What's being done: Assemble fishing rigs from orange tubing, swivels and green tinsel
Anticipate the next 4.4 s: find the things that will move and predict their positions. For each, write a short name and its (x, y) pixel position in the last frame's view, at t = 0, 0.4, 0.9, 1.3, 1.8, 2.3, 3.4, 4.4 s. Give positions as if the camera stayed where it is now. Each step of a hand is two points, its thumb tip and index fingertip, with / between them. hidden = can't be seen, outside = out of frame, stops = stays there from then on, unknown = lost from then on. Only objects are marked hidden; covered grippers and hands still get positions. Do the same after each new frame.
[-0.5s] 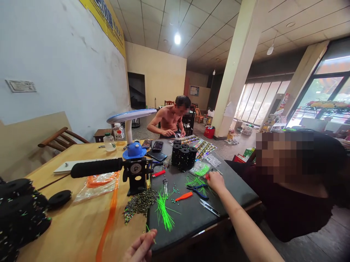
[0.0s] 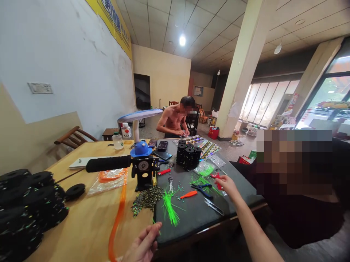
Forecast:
red lighter: (218, 182) (187, 213) (174, 221) (169, 225) (169, 221) (171, 220) (172, 223) (197, 203)
green tinsel strand: (156, 227) (158, 209) (162, 205) (163, 202) (164, 204) (165, 204) (166, 205) (162, 229)
left hand: (155, 225)/(157, 221) (156, 209)/(157, 207) (160, 206)/(159, 205) (162, 204)/(161, 202) (165, 204)/(163, 202) (164, 205)/(164, 203) (166, 206)/(165, 204) (164, 231)/(164, 233)
right hand: (215, 178)/(216, 179) (184, 215)/(183, 215) (173, 205)/(171, 227) (167, 210)/(169, 226) (169, 206)/(168, 223) (170, 204)/(170, 223) (170, 206)/(168, 228) (184, 212)/(184, 213)

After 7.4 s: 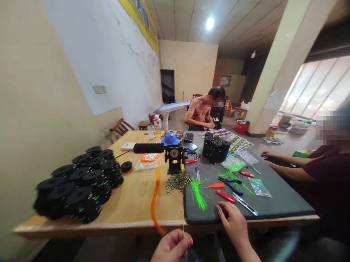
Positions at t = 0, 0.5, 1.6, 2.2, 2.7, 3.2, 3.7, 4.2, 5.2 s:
green tinsel strand: hidden (141, 239) (155, 231) (129, 242) (124, 229) (149, 225) (159, 226) (158, 229) (154, 228)
right hand: (218, 207)/(217, 207) (179, 238)/(176, 241) (169, 221)/(168, 228) (167, 216)/(167, 219) (169, 214)/(168, 216) (171, 214)/(170, 218) (173, 219)/(169, 220) (168, 225)/(166, 221) (165, 222)/(164, 226)

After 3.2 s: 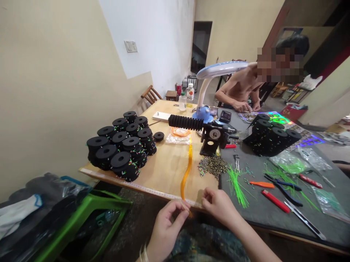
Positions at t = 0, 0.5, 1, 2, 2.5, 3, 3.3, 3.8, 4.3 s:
green tinsel strand: (187, 209) (194, 209) (193, 211) (189, 209) (190, 205) (191, 207) (189, 206) (208, 205) (209, 195)
left hand: (187, 211)/(188, 215) (187, 214)/(190, 217) (184, 218)/(189, 221) (185, 214)/(188, 216) (187, 214)/(189, 216) (187, 215)/(189, 217) (188, 217)/(190, 220) (205, 211)/(207, 213) (210, 193)/(206, 197)
right hand: (206, 200)/(204, 203) (209, 208)/(205, 207) (203, 211)/(201, 207) (201, 208)/(198, 210) (203, 209)/(201, 207) (200, 210)/(196, 207) (200, 209)/(195, 207) (212, 205)/(209, 207) (230, 190)/(227, 191)

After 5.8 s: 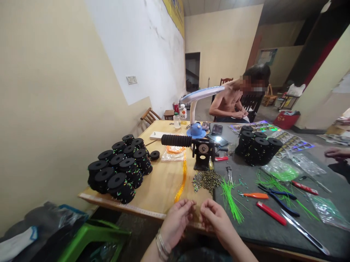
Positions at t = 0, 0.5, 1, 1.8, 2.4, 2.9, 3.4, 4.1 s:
silver thread snips: (305, 233) (305, 233) (305, 233) (305, 233) (305, 233) (305, 233) (295, 225) (244, 247)
green tinsel strand: (195, 206) (194, 204) (194, 203) (194, 203) (193, 203) hidden hidden (227, 228)
left hand: (192, 202)/(192, 203) (191, 201)/(191, 203) (191, 200)/(192, 201) (191, 200)/(193, 202) (191, 200)/(192, 201) (187, 208)/(187, 204) (205, 218)/(201, 212) (218, 223)/(222, 224)
right hand: (200, 205)/(203, 212) (193, 206)/(198, 212) (192, 206)/(196, 213) (191, 205)/(195, 212) (192, 206)/(195, 212) (222, 232)/(215, 230) (307, 234)/(299, 226) (248, 253)/(242, 243)

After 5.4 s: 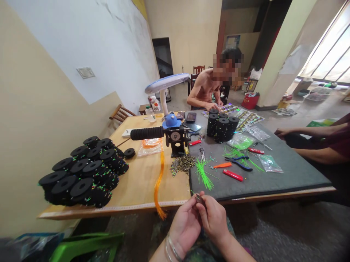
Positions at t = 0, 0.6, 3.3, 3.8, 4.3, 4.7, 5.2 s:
silver thread snips: (200, 199) (199, 196) (247, 175) stops
green tinsel strand: (192, 194) (192, 191) hidden hidden (177, 220) (150, 213) (169, 208)
right hand: (199, 205)/(197, 202) (199, 203)/(197, 203) (257, 175)/(254, 176) (258, 176)/(254, 177) (255, 176)/(253, 175) (247, 181)/(248, 176) (187, 200)/(187, 190)

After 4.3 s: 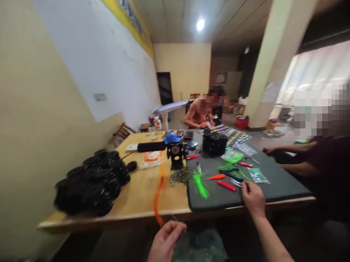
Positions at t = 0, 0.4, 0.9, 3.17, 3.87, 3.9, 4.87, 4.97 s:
green tinsel strand: (176, 219) (150, 218) (168, 216) hidden (176, 185) stops
left hand: (179, 227)/(178, 230) (155, 221)/(157, 223) (171, 221)/(173, 226) unknown
right hand: (242, 184)/(241, 184) (235, 187)/(236, 184) (184, 208)/(184, 199) (188, 172)/(188, 176) (177, 179)/(176, 182) (177, 179)/(176, 182) (180, 178)/(182, 184) (180, 179)/(183, 185)

